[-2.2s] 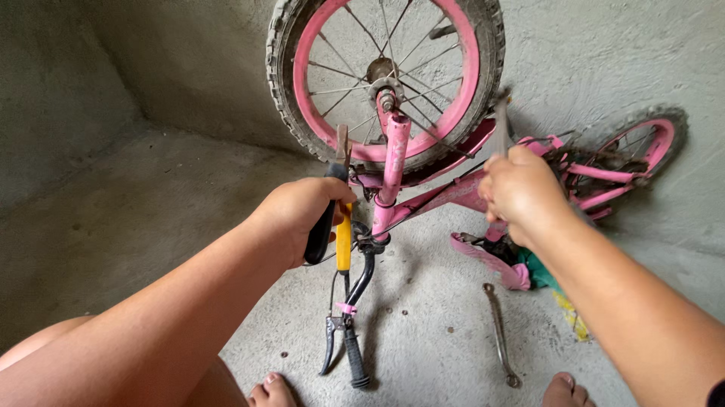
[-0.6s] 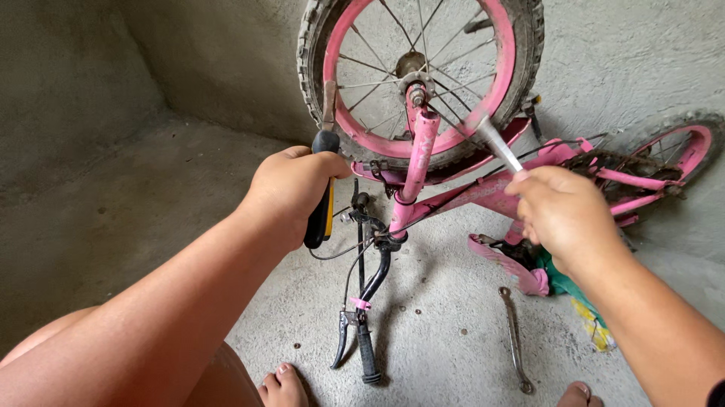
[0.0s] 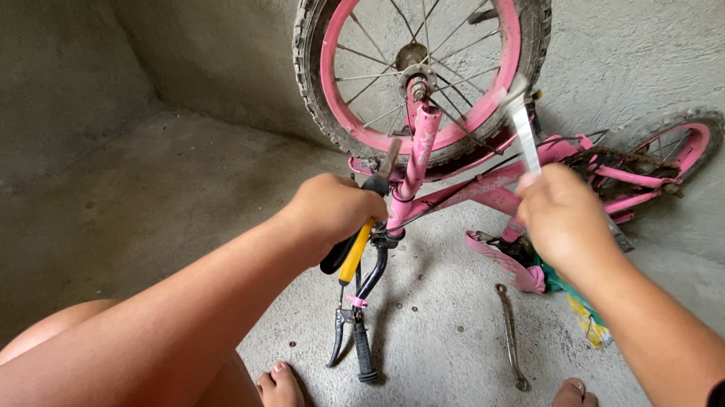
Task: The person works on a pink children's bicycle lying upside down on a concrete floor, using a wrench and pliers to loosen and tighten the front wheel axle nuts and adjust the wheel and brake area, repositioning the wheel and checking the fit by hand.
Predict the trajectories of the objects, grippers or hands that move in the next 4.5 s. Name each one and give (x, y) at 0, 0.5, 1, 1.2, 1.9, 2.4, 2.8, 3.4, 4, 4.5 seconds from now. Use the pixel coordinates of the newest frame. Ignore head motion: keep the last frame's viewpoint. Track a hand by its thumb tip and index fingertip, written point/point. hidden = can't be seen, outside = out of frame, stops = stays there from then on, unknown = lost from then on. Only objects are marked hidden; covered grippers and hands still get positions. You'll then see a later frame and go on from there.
yellow and black pliers: (368, 209) (363, 222) (380, 260) (396, 245) (392, 273) (403, 285) (390, 298) stops
silver combination wrench: (528, 147) (494, 299) (471, 314) (472, 304) (480, 280) (486, 260) (578, 147) outside hidden hidden
left hand: (381, 213)/(371, 219) (336, 236)/(326, 229) (359, 262)/(350, 251) (377, 250)/(367, 237) (386, 263)/(373, 259) (370, 262)/(366, 260) (390, 162)/(363, 170) (384, 31)/outside (348, 22)/(319, 40) (426, 72)/(373, 95)
right hand: (528, 184)/(519, 190) (485, 312)/(487, 317) (470, 325)/(467, 320) (476, 309)/(468, 307) (486, 306)/(480, 305) (494, 284)/(488, 273) (674, 142)/(638, 147) outside outside unknown

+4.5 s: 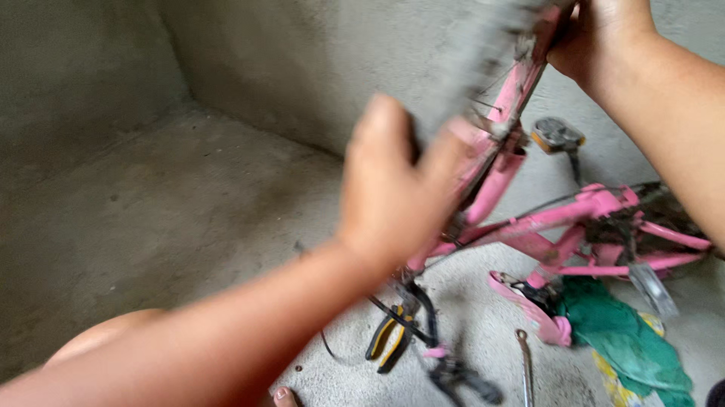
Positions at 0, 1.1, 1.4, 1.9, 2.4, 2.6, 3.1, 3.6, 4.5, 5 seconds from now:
pink children's bicycle: (481, 235) (494, 241) (493, 241) (485, 247) (485, 247) (485, 247) (463, 246) (465, 252) (464, 246) (458, 239)
silver combination wrench: hidden (700, 56) (665, 180) (616, 172) (454, 134) (375, 161) (381, 141) (379, 184) (395, 195) (378, 192)
left hand: (469, 125)/(408, 140) (429, 125)/(429, 133) (417, 168)/(419, 174) (421, 204)/(415, 231) (345, 90)/(384, 119) (353, 120)/(358, 142) (381, 149)/(396, 144) (354, 214)/(361, 211) (373, 218)/(369, 220) (368, 217)/(368, 223)

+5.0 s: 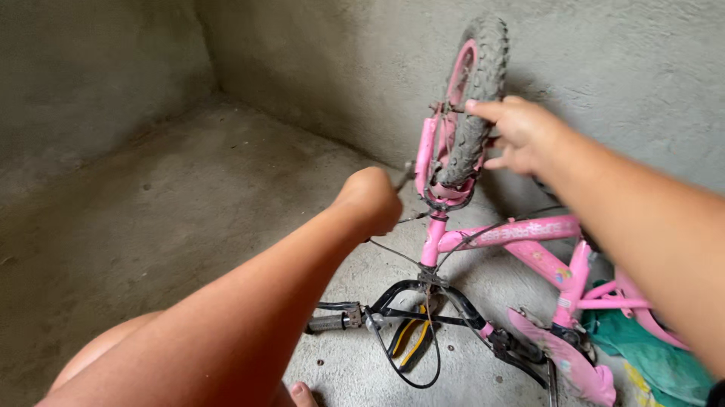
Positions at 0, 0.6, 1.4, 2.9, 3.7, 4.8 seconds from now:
pink children's bicycle: (481, 237) (484, 245) (496, 245) (512, 268) (510, 253) (499, 264)
silver combination wrench: (400, 183) (422, 191) (425, 189) (429, 150) (487, 92) (430, 124)
left hand: (389, 209)/(388, 214) (418, 204)/(424, 203) (419, 211)/(425, 214) (475, 196)/(458, 176) (504, 149)/(503, 113) (421, 148)/(422, 145)
right hand: (467, 110)/(470, 109) (516, 91)/(509, 99) (498, 138)/(509, 93) (570, 172)/(595, 118) (552, 222)/(606, 172) (533, 163)/(519, 164)

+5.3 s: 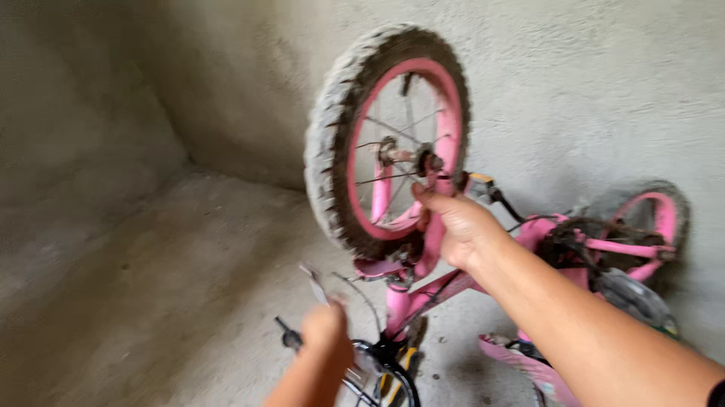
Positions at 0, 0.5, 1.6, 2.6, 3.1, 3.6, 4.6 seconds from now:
pink children's bicycle: (447, 285) (449, 274) (461, 281) (430, 275) (423, 263) (415, 259) (442, 277)
silver combination wrench: (326, 311) (388, 275) (308, 233) (479, 189) (495, 219) (450, 211) (439, 166)
left hand: (358, 288)/(367, 292) (418, 250)/(432, 248) (321, 227)/(341, 223) (377, 270)/(347, 268) (360, 246)/(353, 245) (337, 250)/(331, 244) (322, 224)/(309, 221)
right hand: (418, 189)/(425, 191) (420, 157)/(436, 158) (370, 252)/(365, 243) (466, 206)/(452, 206) (456, 242)/(452, 239) (438, 225)/(422, 230) (455, 178)/(442, 170)

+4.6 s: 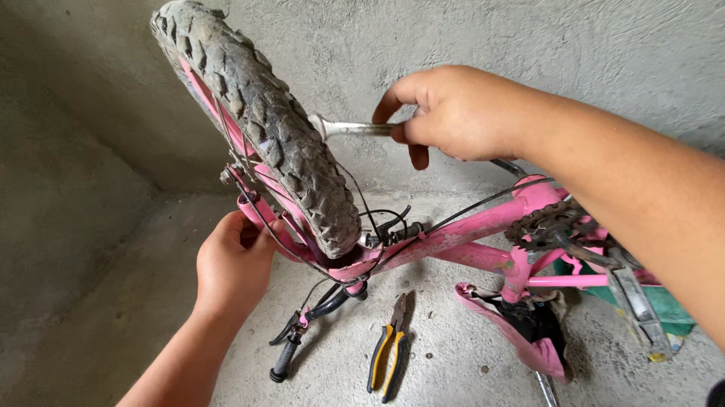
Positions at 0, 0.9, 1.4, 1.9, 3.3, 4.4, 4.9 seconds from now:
pink children's bicycle: (425, 243) (427, 242) (394, 251) (424, 240) (418, 239) (414, 244) (408, 246)
silver combination wrench: (368, 129) (390, 178) (363, 211) (371, 229) hidden (403, 163) (387, 211)
left hand: (278, 223)/(268, 223) (285, 234)/(270, 232) (282, 244)/(272, 239) (285, 238)/(278, 234) (295, 238)/(288, 231) (297, 238)/(291, 229) (294, 238)/(287, 233)
right hand: (388, 138)/(376, 132) (416, 174)/(402, 166) (407, 233)/(383, 215) (386, 239)/(388, 249) (378, 146)/(383, 143) (420, 173)/(423, 162) (401, 225)/(409, 226)

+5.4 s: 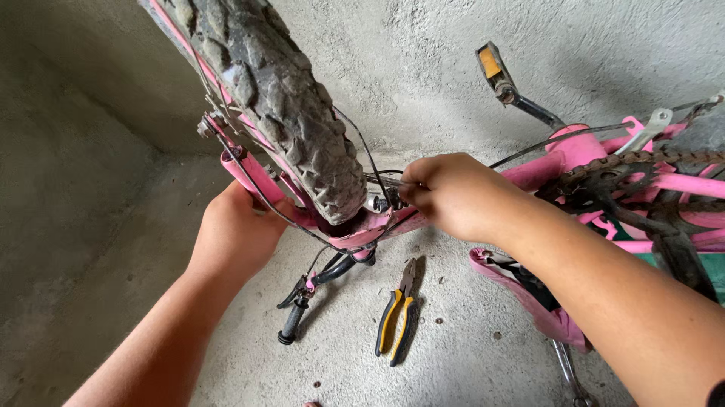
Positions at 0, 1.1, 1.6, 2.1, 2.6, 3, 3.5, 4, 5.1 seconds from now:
pink children's bicycle: (413, 217) (415, 211) (440, 203) (423, 210) (427, 215) (432, 211) (443, 202) (444, 205) (424, 221)
silver combination wrench: (387, 181) hidden hidden (416, 186) (384, 115) (398, 122) (416, 131) (436, 141) (484, 142)
left hand: (290, 206)/(285, 203) (292, 206)/(280, 200) (289, 210)/(281, 204) (287, 208)/(282, 205) (285, 215)/(283, 208) (290, 215)/(285, 206) (300, 215)/(297, 197) (301, 215)/(297, 203) (318, 209)/(306, 200)
right hand: (417, 204)/(410, 197) (371, 196)/(358, 202) (360, 213)/(352, 206) (431, 206)/(425, 198) (394, 106)/(409, 111) (366, 109)/(380, 109) (386, 123)/(399, 121) (417, 146)/(426, 157) (451, 137)/(462, 137)

